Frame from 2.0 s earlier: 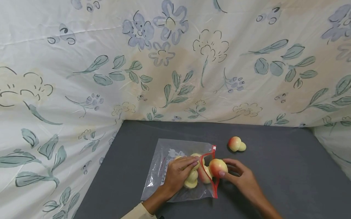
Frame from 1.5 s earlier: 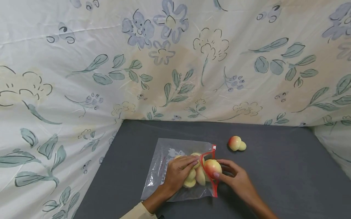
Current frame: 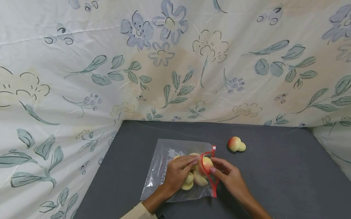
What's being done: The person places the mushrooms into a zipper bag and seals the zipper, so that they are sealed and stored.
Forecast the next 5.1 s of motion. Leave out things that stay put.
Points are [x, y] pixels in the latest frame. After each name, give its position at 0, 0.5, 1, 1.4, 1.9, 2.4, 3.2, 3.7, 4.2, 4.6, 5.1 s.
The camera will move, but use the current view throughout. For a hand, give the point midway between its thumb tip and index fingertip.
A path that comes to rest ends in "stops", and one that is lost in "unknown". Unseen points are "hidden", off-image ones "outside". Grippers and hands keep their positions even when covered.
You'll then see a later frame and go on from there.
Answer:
yellow and red mushroom: [205, 165] [203, 165] [198, 165] [195, 166] stops
right hand: [211, 164] [211, 165] [208, 167] [209, 167] [217, 165] [229, 158] [242, 150] [245, 147] [243, 144] [241, 142] [239, 143]

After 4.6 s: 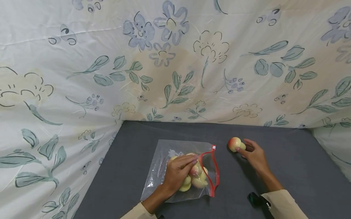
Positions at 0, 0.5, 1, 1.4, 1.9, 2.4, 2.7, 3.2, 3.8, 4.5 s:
yellow and red mushroom: [236, 145] [236, 144] [237, 146] [237, 148] [236, 151] [234, 154] [234, 155] [233, 158] [230, 162] [223, 165]
right hand: [242, 143] [240, 144] [240, 146] [241, 148] [240, 151] [239, 153] [238, 155] [238, 157] [235, 161] [228, 164]

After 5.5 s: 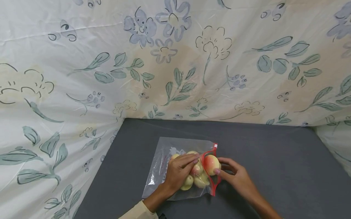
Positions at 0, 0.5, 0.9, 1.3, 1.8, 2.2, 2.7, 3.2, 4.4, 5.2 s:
clear zipper bag with red seal: [182, 168] [182, 168] [182, 168] [182, 167] [182, 167] [182, 167] [182, 167] [181, 167] [180, 158] [185, 160]
yellow and red mushroom: [212, 165] [208, 165] [205, 165] [204, 165] [202, 167] [204, 169] [210, 170] [210, 168] [199, 157] [201, 159]
left hand: [200, 159] [201, 159] [200, 159] [200, 158] [200, 157] [199, 156] [199, 155] [196, 154] [177, 133] [190, 140]
right hand: [217, 165] [212, 166] [210, 165] [210, 164] [209, 167] [213, 165] [221, 164] [228, 165] [236, 165] [239, 165]

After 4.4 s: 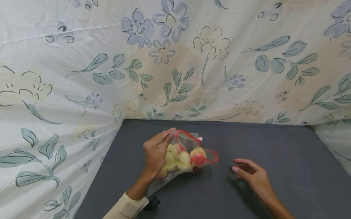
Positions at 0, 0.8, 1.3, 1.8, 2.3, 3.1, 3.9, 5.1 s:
clear zipper bag with red seal: [179, 158] [184, 160] [186, 160] [189, 163] stops
yellow and red mushroom: [198, 157] [200, 159] [202, 162] [207, 157] stops
left hand: [175, 134] [189, 141] [201, 147] [209, 156] [212, 161] [211, 163] [214, 166] [219, 137]
right hand: [236, 165] [238, 164] [239, 163] [238, 160] [235, 154] [226, 142] [221, 139] [221, 140]

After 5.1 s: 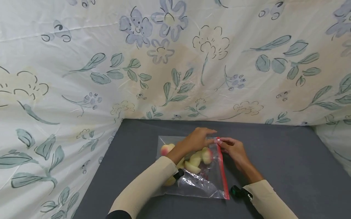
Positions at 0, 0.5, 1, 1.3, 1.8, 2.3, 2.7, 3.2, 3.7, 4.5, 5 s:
right hand: [220, 140] [220, 140] [219, 140] [219, 140] [219, 141] [218, 145] [219, 148] [220, 153] [221, 158] [221, 169] [221, 177]

